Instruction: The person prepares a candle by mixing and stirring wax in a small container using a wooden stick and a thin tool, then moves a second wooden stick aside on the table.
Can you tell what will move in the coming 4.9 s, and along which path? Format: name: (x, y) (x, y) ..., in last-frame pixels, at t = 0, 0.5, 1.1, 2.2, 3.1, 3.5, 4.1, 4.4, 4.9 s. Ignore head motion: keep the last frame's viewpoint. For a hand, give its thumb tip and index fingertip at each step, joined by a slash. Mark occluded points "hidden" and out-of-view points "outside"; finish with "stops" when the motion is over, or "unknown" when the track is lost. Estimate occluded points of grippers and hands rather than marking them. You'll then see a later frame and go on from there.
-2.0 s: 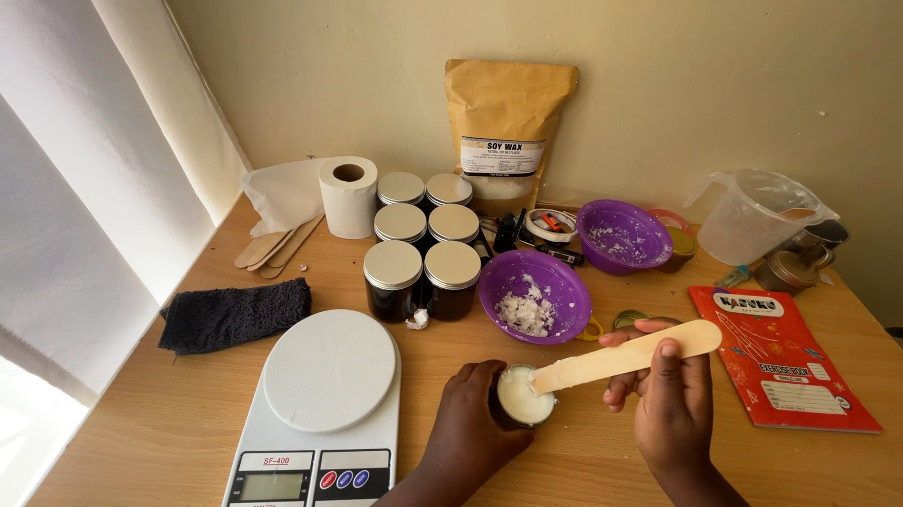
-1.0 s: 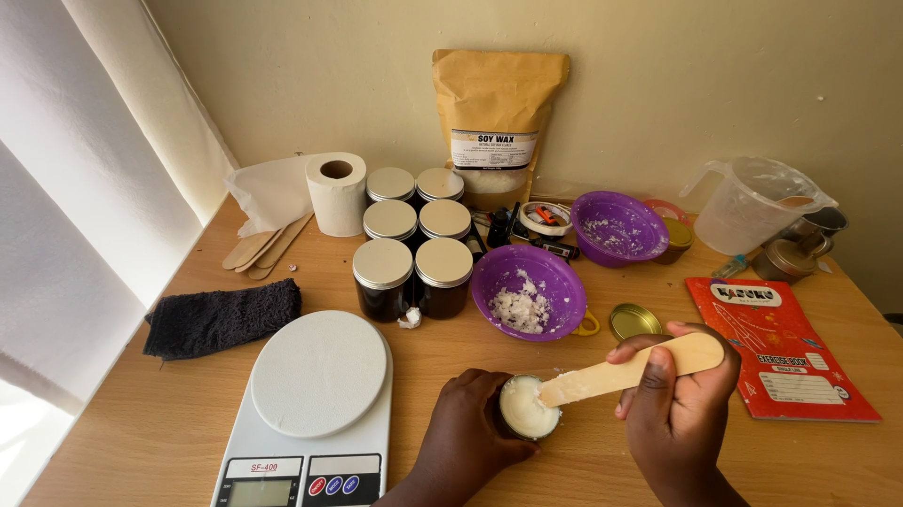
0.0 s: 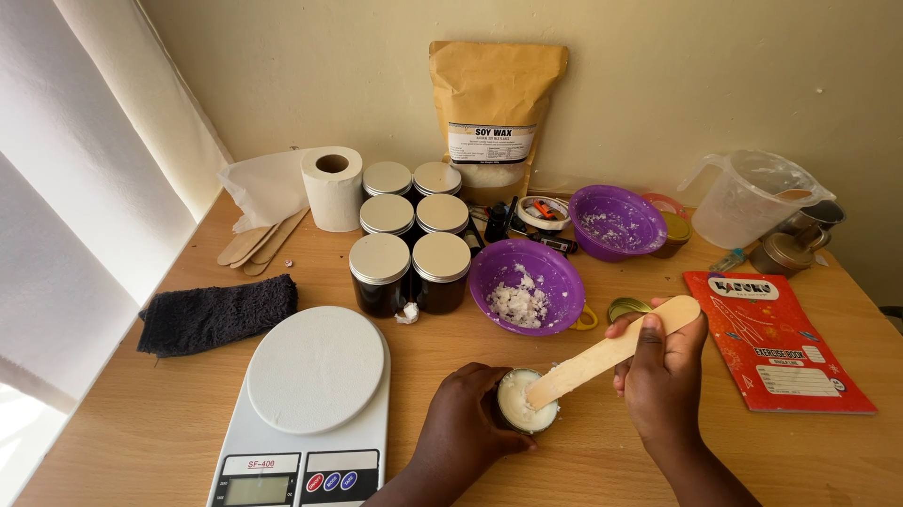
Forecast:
wide wooden stick: (612, 352) (588, 361) (627, 350) (593, 361) (631, 348) (611, 353) (626, 348) (614, 350) (590, 346)
right hand: (651, 318)/(654, 308) (632, 324)/(627, 316) (674, 327)/(676, 317) (636, 325)/(630, 320) (676, 324)/(677, 318) (654, 328)/(650, 321) (675, 329)/(679, 324) (666, 330)/(666, 325) (636, 310)/(628, 313)

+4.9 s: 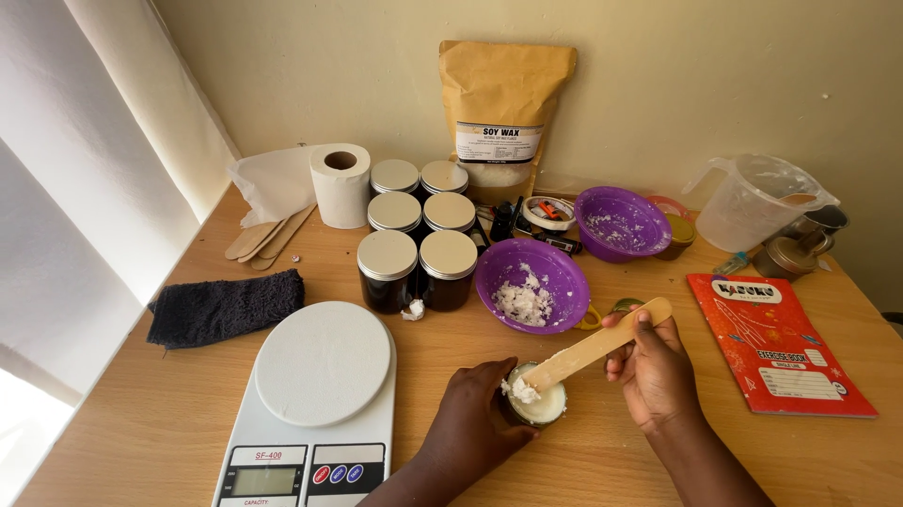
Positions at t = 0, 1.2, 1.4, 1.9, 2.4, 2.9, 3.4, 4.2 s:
small round tin of white wax: (533, 397) (539, 390) (544, 391) (541, 371) (537, 239) (538, 251) (541, 240) (553, 250)
wide wooden stick: (594, 346) (601, 345) (608, 345) (640, 318) (633, 252) (613, 275) (642, 265) (652, 257)
left hand: (535, 436)/(514, 363) (509, 419)/(513, 350) (525, 421)/(525, 343) (540, 401)/(534, 345) (518, 265)/(532, 210) (503, 262)/(544, 227) (507, 248)/(548, 215) (545, 276)/(549, 217)
right hand: (640, 312)/(632, 314) (650, 314)/(641, 316) (659, 313)/(651, 316) (701, 303)/(690, 295) (626, 244)/(619, 247) (607, 265)/(597, 272) (648, 248)/(633, 260) (680, 242)/(633, 250)

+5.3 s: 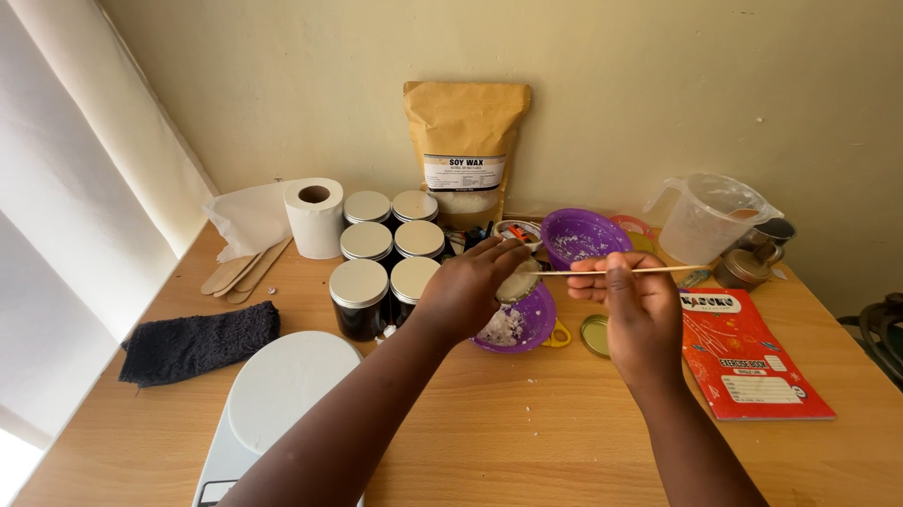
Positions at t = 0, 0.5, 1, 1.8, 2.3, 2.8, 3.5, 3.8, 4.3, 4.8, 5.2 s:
small round tin of white wax: (515, 279) (518, 277) (524, 265) (488, 400) (472, 388) stops
wide wooden stick: (614, 272) (579, 287) (595, 284) (566, 287) (540, 290) (553, 295) (555, 299) (557, 296) stops
wax-smeared wooden stick: hidden hidden hidden hidden hidden hidden (205, 251) (203, 250) (185, 243) (236, 253) (241, 226)
left hand: (487, 283)/(529, 249) (484, 281)/(530, 256) (495, 283)/(536, 257) (501, 440)/(484, 382) (347, 304)/(353, 303) (249, 288)/(233, 280) (197, 252)/(181, 282) (174, 275)/(182, 274) (151, 282)/(167, 272) (263, 291)/(242, 291) (233, 268)/(236, 264)
right hand: (615, 261)/(598, 271) (576, 283)/(571, 291) (625, 255)/(609, 276) (569, 276)/(551, 283) (534, 284)/(529, 284) (547, 291)/(543, 290) (549, 293)/(545, 293) stops

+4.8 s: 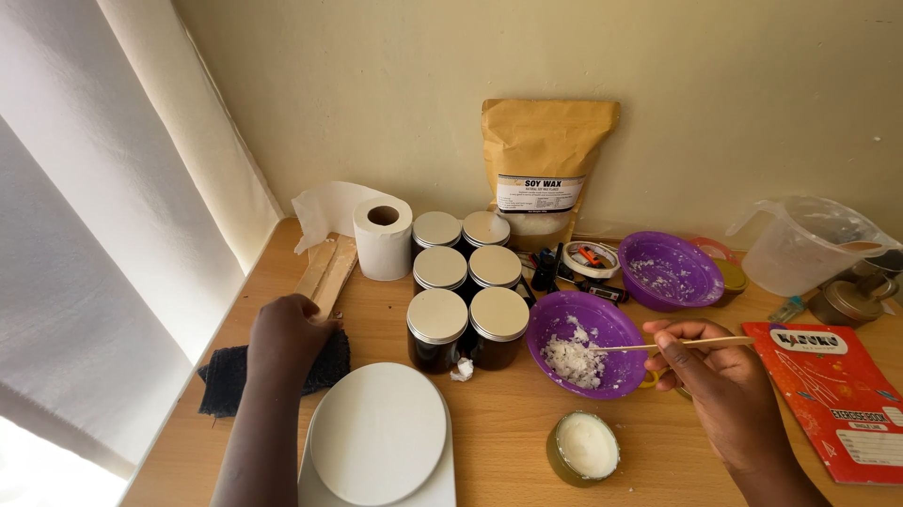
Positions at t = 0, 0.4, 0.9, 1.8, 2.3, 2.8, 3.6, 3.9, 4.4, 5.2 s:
wide wooden stick: (672, 345) (673, 343) (672, 344) (673, 343) (671, 345) (670, 345) (677, 342) (682, 342) (687, 340) (727, 366)
wax-smeared wooden stick: (310, 279) (319, 254) (318, 256) (304, 276) (297, 276) (295, 257) (262, 202) (264, 208) (317, 196) (630, 308)
left hand: (336, 319)/(315, 318) (312, 297)/(312, 292) (329, 301)/(316, 287) (298, 297)/(296, 313) (307, 314)/(294, 287) (280, 319)/(274, 290) (263, 236)/(299, 268) (276, 252)/(298, 268) (322, 252)/(330, 274) (609, 357)/(610, 381)
right hand: (666, 340)/(656, 339) (666, 339)/(658, 341) (667, 340)/(658, 341) (668, 339)/(662, 339) (665, 340)/(656, 341) (663, 341)/(653, 343) (673, 337)/(665, 340) (678, 336)/(667, 339) (689, 332)/(665, 326) (760, 369)/(739, 346)

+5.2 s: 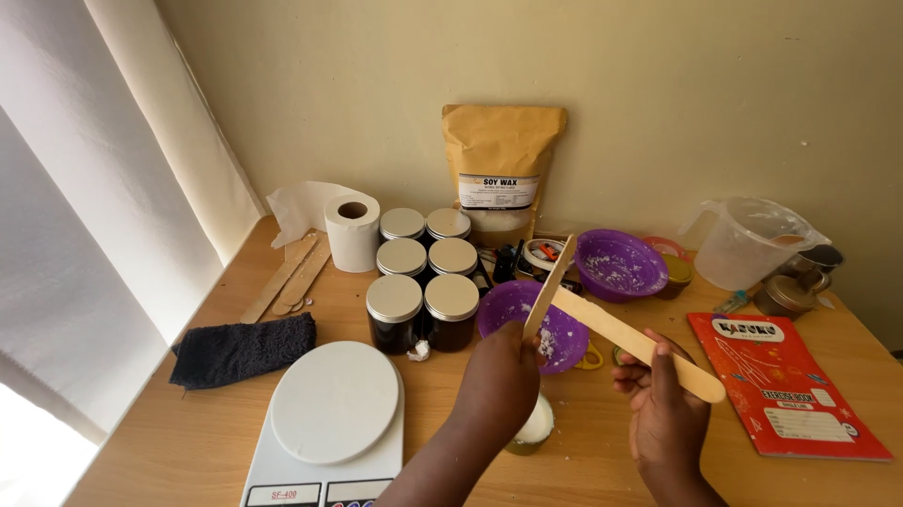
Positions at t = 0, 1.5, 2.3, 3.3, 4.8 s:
wide wooden stick: (636, 344) (623, 358) (616, 357) (622, 353) (621, 360)
wax-smeared wooden stick: (547, 292) (529, 339) (495, 322) (565, 338) (554, 336)
left hand: (530, 335)/(530, 357) (490, 408)/(504, 390) (471, 367)/(475, 370) (518, 407)/(528, 366) (504, 413)/(515, 384)
right hand: (660, 343)/(649, 326) (644, 353)/(617, 347) (613, 365)/(605, 351) (621, 357)/(616, 351) (623, 365)/(622, 361)

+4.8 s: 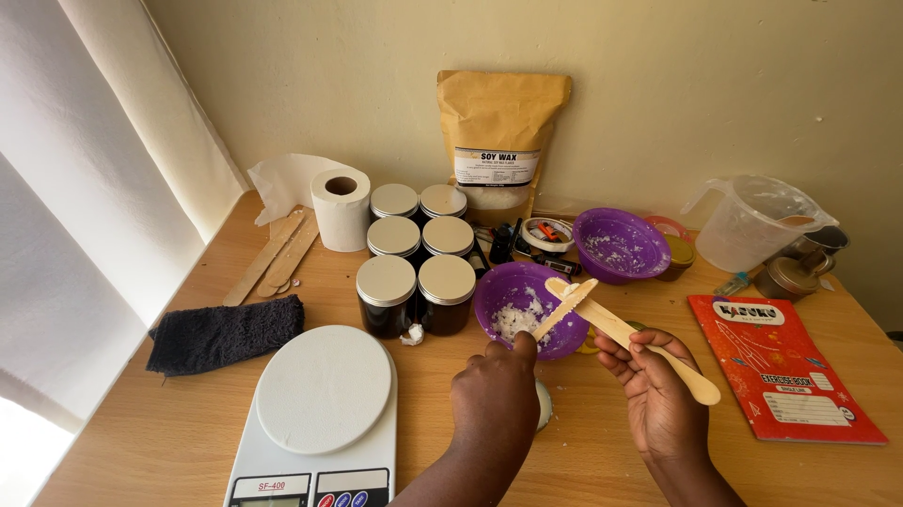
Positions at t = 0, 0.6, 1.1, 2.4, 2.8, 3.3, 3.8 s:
wide wooden stick: (632, 341) (633, 340) (630, 343) (662, 336) (654, 331) (622, 350) (634, 344)
wax-smeared wooden stick: (560, 314) (551, 312) (545, 313) (539, 303) (514, 299) (488, 305) (477, 311)
left hand: (505, 392)/(518, 362) (501, 383)/(513, 361) (495, 380)/(506, 355) (494, 376)/(503, 357) (494, 325)/(492, 346) (475, 332)/(470, 344) (472, 323)/(448, 285)
right hand: (634, 345)/(633, 342) (633, 346)/(634, 342) (633, 349)/(633, 344) (664, 342)/(664, 338) (652, 340)/(653, 313) (620, 355)/(613, 335) (634, 348)/(630, 327)

